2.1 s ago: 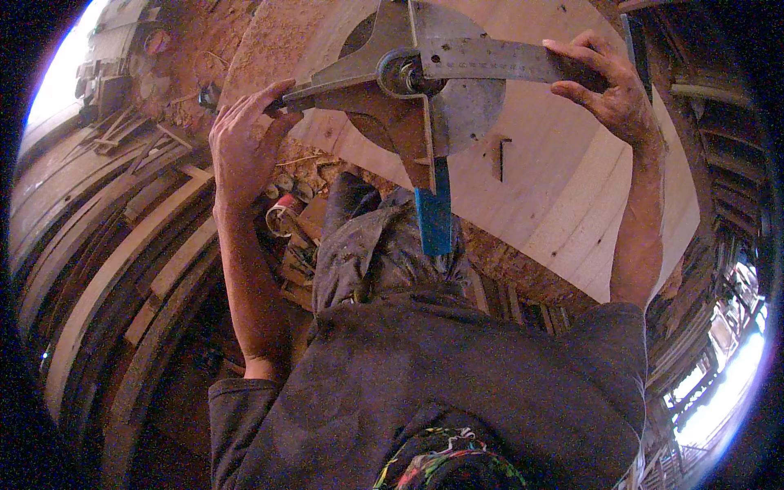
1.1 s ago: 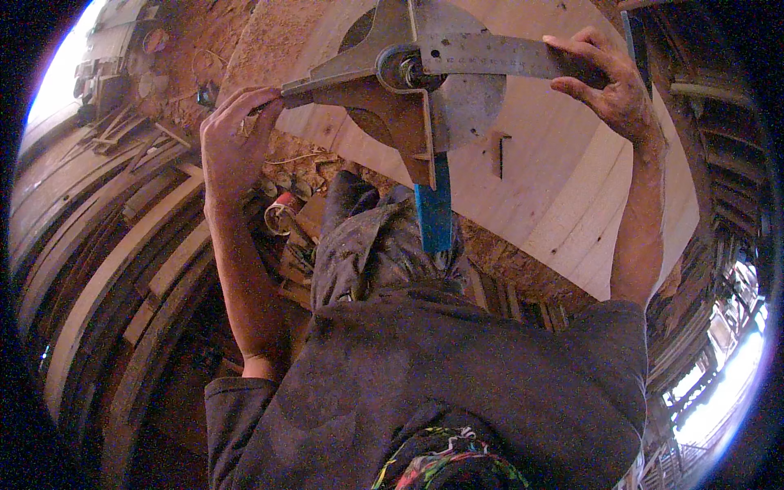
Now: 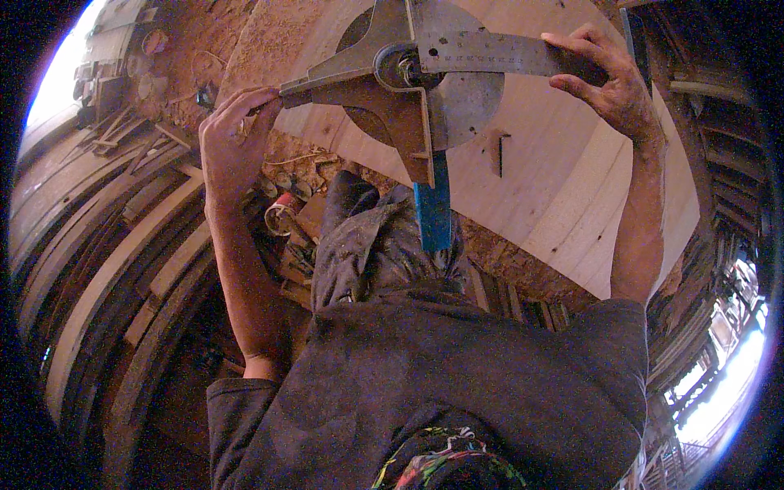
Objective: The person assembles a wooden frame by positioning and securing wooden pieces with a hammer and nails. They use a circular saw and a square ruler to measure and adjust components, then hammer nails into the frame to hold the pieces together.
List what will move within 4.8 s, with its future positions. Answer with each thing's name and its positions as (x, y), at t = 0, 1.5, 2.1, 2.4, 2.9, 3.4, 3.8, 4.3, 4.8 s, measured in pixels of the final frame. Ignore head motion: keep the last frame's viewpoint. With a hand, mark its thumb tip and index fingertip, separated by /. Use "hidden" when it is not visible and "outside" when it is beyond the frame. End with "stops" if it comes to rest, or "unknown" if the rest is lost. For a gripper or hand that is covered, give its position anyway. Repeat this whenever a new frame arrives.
blue electric router with metal base and fence: (414, 93) (415, 91) (424, 92) (440, 101) (474, 116) (485, 100) (481, 93) (474, 86) (475, 90)
steel try square with black handle: (527, 55) (537, 51) (565, 92) (598, 142) stops
left hand: (271, 104)/(271, 90) (272, 100)/(268, 87) (419, 42)/(396, 32) (447, 55)/(407, 32) (486, 75)/(448, 45) (502, 53)/(468, 21) (491, 45)/(462, 20) (481, 39)/(457, 19) (489, 47)/(462, 26)
right hand: (557, 84)/(547, 40) (564, 75)/(562, 34) (564, 106)/(576, 90) (587, 151)/(586, 133) (396, 111)/(382, 105) (382, 84)/(371, 92) (385, 87)/(374, 82) (365, 88)/(359, 92) (548, 205)/(542, 203)

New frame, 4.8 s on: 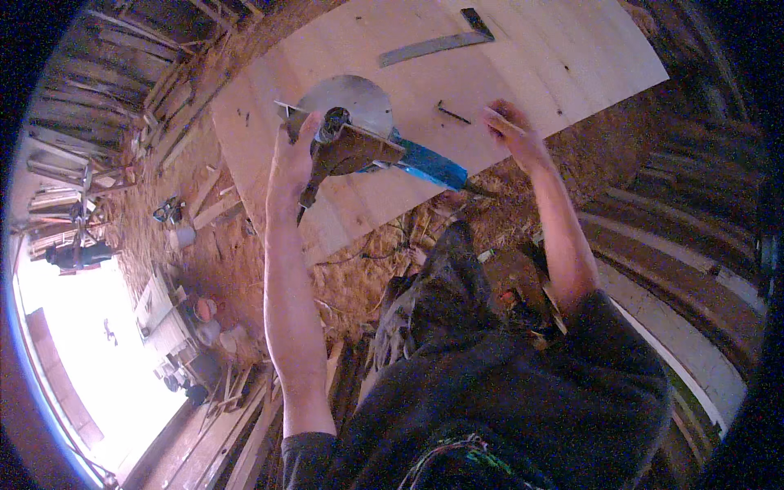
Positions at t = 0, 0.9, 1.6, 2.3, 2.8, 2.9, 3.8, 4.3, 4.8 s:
blue electric router with metal base and fence: (353, 134) (350, 129) (351, 128) (350, 128) (368, 126) (370, 120) (377, 127) (370, 132) (371, 131)
small dark L-shaped wrench: (452, 114) hidden (310, 221) (299, 220) hidden hidden hidden hidden hidden
left hand: (315, 113)/(307, 119) (314, 104)/(299, 116) (311, 103)/(284, 111) (309, 103)/(282, 110) (326, 97)/(295, 108) (332, 92)/(294, 108) (329, 90)/(292, 105) (328, 94)/(300, 118) (329, 91)/(297, 114)
right hand: (482, 117)/(483, 122) (395, 215)/(392, 206) (317, 198)/(313, 194) (316, 198)/(313, 195) (315, 201)/(309, 193) (320, 200)/(315, 190) (320, 181)/(315, 177) (326, 178)/(322, 178) (332, 173)/(329, 174)

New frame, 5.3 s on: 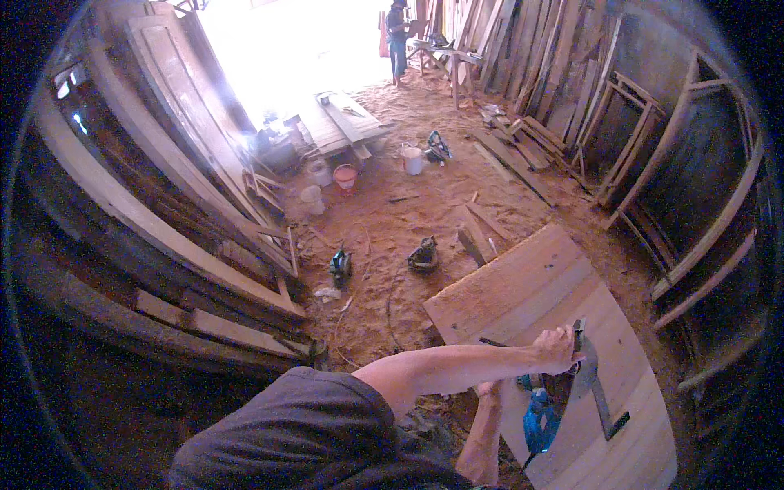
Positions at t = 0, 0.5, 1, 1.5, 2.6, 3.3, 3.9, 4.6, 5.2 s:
blue electric router with metal base and fence: (555, 386) (556, 391) (556, 389) (556, 390) (551, 338) stops
steel try square with black handle: (603, 409) (603, 409) (603, 409) (603, 409) (602, 386) (605, 367) (601, 371) (498, 472) (371, 447)
left hand: (582, 356)/(565, 329) (583, 359)/(566, 329) (582, 354)/(571, 335) (590, 364)/(583, 334) outside outside outside outside (364, 483)/(364, 482)
right hand: (508, 355)/(504, 351) (507, 356)/(502, 352) (484, 378)/(480, 377) (502, 489)/outside (609, 380)/(613, 374) (606, 381)/(613, 375) (602, 384)/(613, 381) (512, 472)/(515, 466) (376, 451)/(376, 454)

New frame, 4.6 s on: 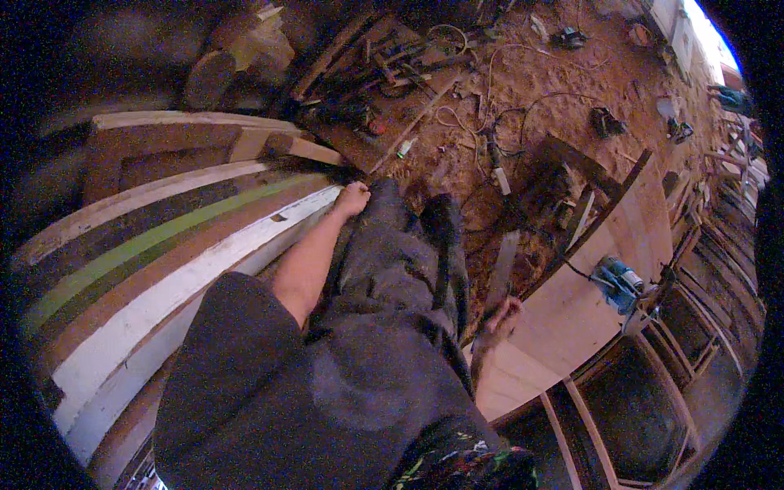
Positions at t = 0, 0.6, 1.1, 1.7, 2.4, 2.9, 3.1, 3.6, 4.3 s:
steel try square with black handle: (499, 284) (423, 128) (399, 107) (439, 106) (442, 115) (385, 114) (378, 109) (435, 141) (512, 415)
wooden marking gauge with two beams: (382, 70) (382, 70) (382, 70) (398, 69) (401, 43) (386, 69) (371, 84) (371, 97) (525, 202)
dark-handled cross-peen hammer: hidden hidden hidden hidden hidden (374, 93) (374, 93) (443, 123) (543, 368)
left hand: (371, 191)/(366, 188) (390, 135)/(387, 134) (385, 84)/(390, 92) (393, 76)/(396, 87) (397, 62)/(399, 58) (370, 88)/(380, 89) (361, 115)/(366, 109) (359, 151)/(378, 125) (467, 193)/(489, 194)
right hand: (504, 300)/(508, 299) (414, 130)/(408, 132) (399, 111)/(393, 113) (425, 109)/(421, 117) (437, 116)/(443, 116) (389, 120)/(389, 118) (382, 117)/(384, 112) (432, 152)/(441, 148) (503, 376)/(499, 389)

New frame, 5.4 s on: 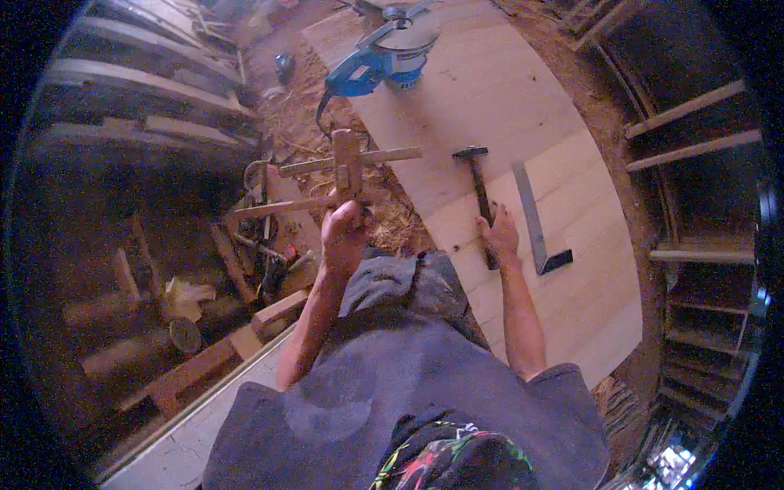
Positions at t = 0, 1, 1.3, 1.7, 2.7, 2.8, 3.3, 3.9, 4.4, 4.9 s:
wooden marking gauge with two beams: (347, 168) (348, 143) (376, 156) (378, 174) (373, 140) (375, 138) (396, 141) (400, 144) (404, 138) (407, 150)
dark-handled cross-peen hammer: (481, 202) (484, 211) (488, 214) (447, 228) (465, 217) (456, 215) (464, 216) (466, 220) (468, 214) (462, 208)
left hand: (345, 211)/(355, 207) (339, 180)/(359, 173) (356, 188)/(385, 172) (354, 213)/(392, 195) (367, 171)/(391, 170) (371, 169)/(394, 168) (394, 169)/(416, 171) (397, 172)/(420, 175) (402, 168)/(419, 167) (379, 186)/(415, 167)
right hand: (477, 216)/(500, 201) (469, 231)/(472, 211) (487, 215)/(474, 209) (447, 219)/(428, 222) (456, 229)/(453, 217) (451, 227)/(450, 215) (459, 227)/(456, 218) (460, 230)/(457, 220) (462, 225)/(459, 216) (463, 199)/(445, 201)

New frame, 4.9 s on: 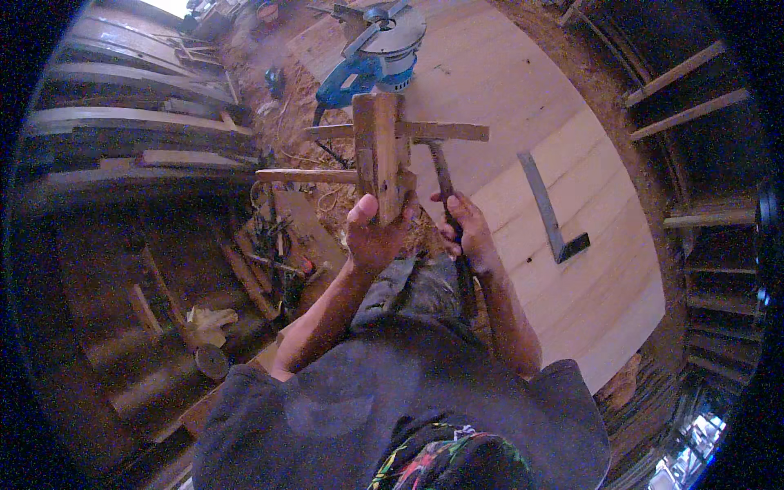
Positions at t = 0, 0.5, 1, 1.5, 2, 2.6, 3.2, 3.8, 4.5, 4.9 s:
steel try square with black handle: (546, 213) (546, 213) (546, 213) (539, 203) (509, 177) (443, 201) (470, 197) (410, 165) (431, 151) (494, 154)
wooden marking gauge with two beams: (382, 156) (351, 169) (339, 187) (330, 208) (336, 182) (326, 178) (344, 166) (319, 152) (341, 135) (355, 121)
dark-handled cross-peen hammer: (450, 208) (451, 211) (492, 212) (484, 203) stops
left hand: (358, 198)/(395, 172) (324, 213)/(372, 176) (319, 233)/(360, 201) (331, 268)/(328, 219) (343, 233)/(343, 213) (312, 227)/(324, 200) (339, 220)/(344, 195) (261, 166)/(334, 150) (295, 157)/(357, 157) (334, 169)/(349, 151)
right hand: (452, 197)/(434, 201) (447, 204)/(430, 207) (477, 199)/(489, 193) (531, 205)/(554, 201) (513, 209)/(519, 178) (455, 227)/(453, 180) (487, 223)/(486, 172) (430, 222)/(435, 211) (448, 198)/(442, 184) (509, 182)/(504, 126)

